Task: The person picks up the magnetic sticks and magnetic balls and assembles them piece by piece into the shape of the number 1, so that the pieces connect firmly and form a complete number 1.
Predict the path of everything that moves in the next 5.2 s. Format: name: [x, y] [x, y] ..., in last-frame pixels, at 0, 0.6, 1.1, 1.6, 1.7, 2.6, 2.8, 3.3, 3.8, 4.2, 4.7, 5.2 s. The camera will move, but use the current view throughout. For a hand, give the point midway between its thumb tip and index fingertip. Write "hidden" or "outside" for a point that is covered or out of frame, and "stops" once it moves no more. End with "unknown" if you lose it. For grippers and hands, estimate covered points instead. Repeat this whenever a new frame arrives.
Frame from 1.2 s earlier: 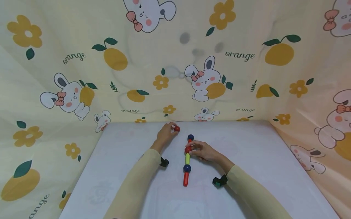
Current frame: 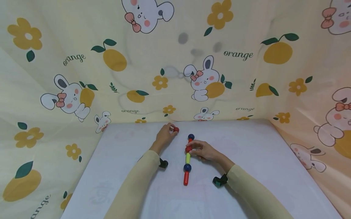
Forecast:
red magnetic ball: [176, 130] [174, 130] [172, 131] [170, 133] [170, 134] [172, 143] [171, 143] [173, 148] [174, 156] [174, 163] [174, 166] [175, 171]
left hand: [179, 130] [177, 131] [175, 132] [173, 133] [173, 134] [174, 143] [174, 144] [176, 149] [177, 157] [177, 163] [177, 167] [178, 172]

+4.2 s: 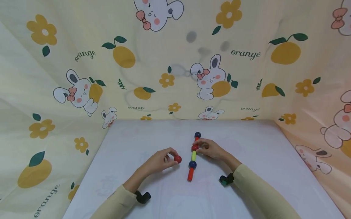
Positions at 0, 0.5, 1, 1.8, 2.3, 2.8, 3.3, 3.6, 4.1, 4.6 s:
red magnetic ball: [178, 159] [178, 163] [180, 168] [180, 173] [180, 176] [181, 178] [182, 180] stops
left hand: [181, 160] [181, 164] [182, 169] [183, 174] [184, 177] [184, 178] [185, 180] stops
right hand: [198, 148] [199, 147] [201, 148] [198, 162] [196, 167] [194, 171] [193, 173] stops

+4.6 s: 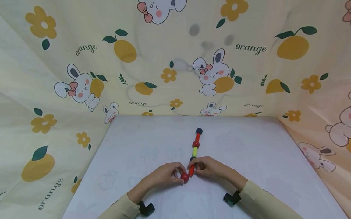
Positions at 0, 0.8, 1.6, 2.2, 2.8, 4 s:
red magnetic ball: [185, 178] [187, 178] [189, 179] [190, 179] [190, 179] [194, 175]
left hand: [188, 178] [190, 178] [191, 179] [192, 178] [192, 178] [197, 175]

